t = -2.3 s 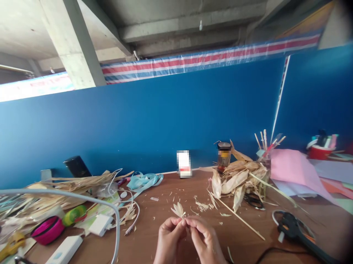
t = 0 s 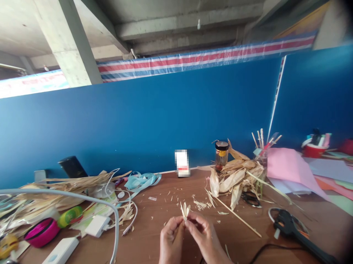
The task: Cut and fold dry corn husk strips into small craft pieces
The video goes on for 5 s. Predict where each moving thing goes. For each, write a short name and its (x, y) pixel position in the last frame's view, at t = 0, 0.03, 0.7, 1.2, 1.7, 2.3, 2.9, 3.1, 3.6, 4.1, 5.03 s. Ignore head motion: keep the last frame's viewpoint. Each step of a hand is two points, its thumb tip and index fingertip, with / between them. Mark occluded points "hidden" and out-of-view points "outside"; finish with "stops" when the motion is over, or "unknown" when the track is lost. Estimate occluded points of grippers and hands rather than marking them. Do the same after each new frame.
small corn husk flower: (185, 212) (185, 212) (186, 212) (187, 216) (188, 218) (190, 222) (192, 225) (192, 224) (188, 214) (189, 215) (187, 212)
left hand: (187, 223)/(187, 219) (187, 223)/(187, 219) (187, 221)/(188, 221) (188, 224)/(190, 223) (187, 225)/(191, 224) (186, 225)/(191, 222) (187, 228)/(194, 227) (188, 227)/(194, 228) (187, 222)/(191, 222) stops
right hand: (187, 222)/(184, 218) (187, 222)/(184, 218) (189, 218)/(186, 220) (195, 212)/(187, 215) (192, 214)/(191, 221) (193, 214)/(191, 216) (193, 212)/(192, 218) (193, 211)/(192, 217) (196, 217)/(193, 214) (195, 218)/(193, 221) (194, 220)/(192, 220)

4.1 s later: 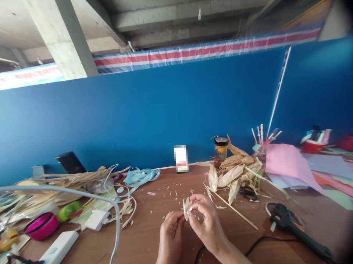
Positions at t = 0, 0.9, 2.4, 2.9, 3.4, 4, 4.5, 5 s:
right hand: (192, 212)/(190, 215) (191, 215)/(189, 214) (192, 216)/(188, 217) stops

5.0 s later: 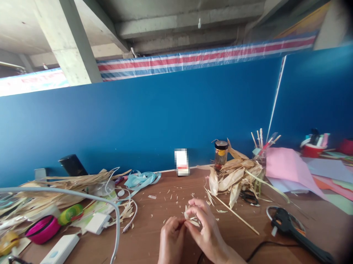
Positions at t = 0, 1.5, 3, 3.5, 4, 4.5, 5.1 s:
small corn husk flower: (187, 216) (185, 215) (179, 209) (177, 209) (181, 210) stops
left hand: (185, 224)/(189, 225) (185, 223)/(187, 226) (180, 216)/(180, 219) (176, 215)/(175, 213) (180, 217)/(180, 219) stops
right hand: (192, 220)/(190, 217) (192, 218)/(190, 223) (187, 218)/(186, 223) (185, 219)/(186, 226) (186, 218)/(183, 221) (185, 220)/(180, 220) (187, 219)/(181, 216)

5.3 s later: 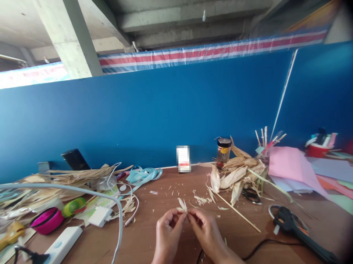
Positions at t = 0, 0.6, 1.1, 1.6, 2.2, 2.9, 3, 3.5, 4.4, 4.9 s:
small corn husk flower: (183, 208) (184, 209) (183, 209) (186, 208) (182, 213) (186, 211) (186, 212) (182, 210) (185, 218) (185, 217)
left hand: (185, 216)/(185, 216) (182, 221)/(187, 216) (182, 220)/(187, 218) (171, 213)/(176, 208) (178, 210)/(180, 218) (183, 213)/(183, 221) (185, 215)/(184, 221) (182, 212)/(181, 217) (185, 218)/(188, 220) (183, 219)/(188, 223)
right hand: (190, 215)/(185, 212) (190, 216)/(185, 216) (190, 216)/(184, 216) (191, 212)/(187, 215) (188, 216)/(183, 222) (191, 214)/(187, 217) (191, 215)/(186, 217) (188, 222)/(188, 210) (192, 215)/(191, 219) (192, 213)/(192, 219)

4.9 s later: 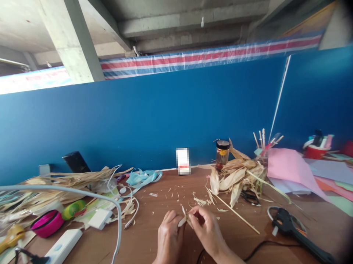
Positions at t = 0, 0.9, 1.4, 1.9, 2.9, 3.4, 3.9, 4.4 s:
small corn husk flower: (184, 218) (186, 217) (187, 219) (182, 210) (182, 214) (172, 215) (121, 198) (142, 196)
left hand: (183, 220)/(187, 223) (185, 219)/(187, 226) (184, 220)/(189, 226) (183, 217)/(187, 220) (185, 219)/(182, 227) (174, 219)/(176, 229) (126, 200)/(129, 200) (144, 197)/(143, 201)
right hand: (191, 214)/(191, 219) (192, 213)/(196, 223) (193, 212)/(195, 224) (196, 209)/(191, 218) (186, 221)/(183, 226) (186, 224)/(185, 224) (200, 211)/(198, 209) (202, 208)/(199, 206)

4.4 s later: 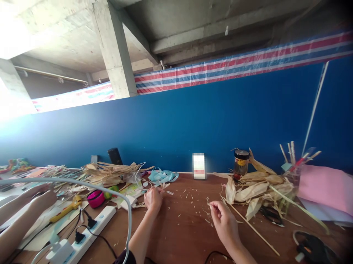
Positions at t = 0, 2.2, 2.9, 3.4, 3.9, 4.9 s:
left hand: (164, 190)/(162, 193) (185, 237)/(190, 231) (186, 237)/(191, 231) (187, 237)/(192, 231) (188, 238)/(194, 232) (214, 228)/(217, 223)

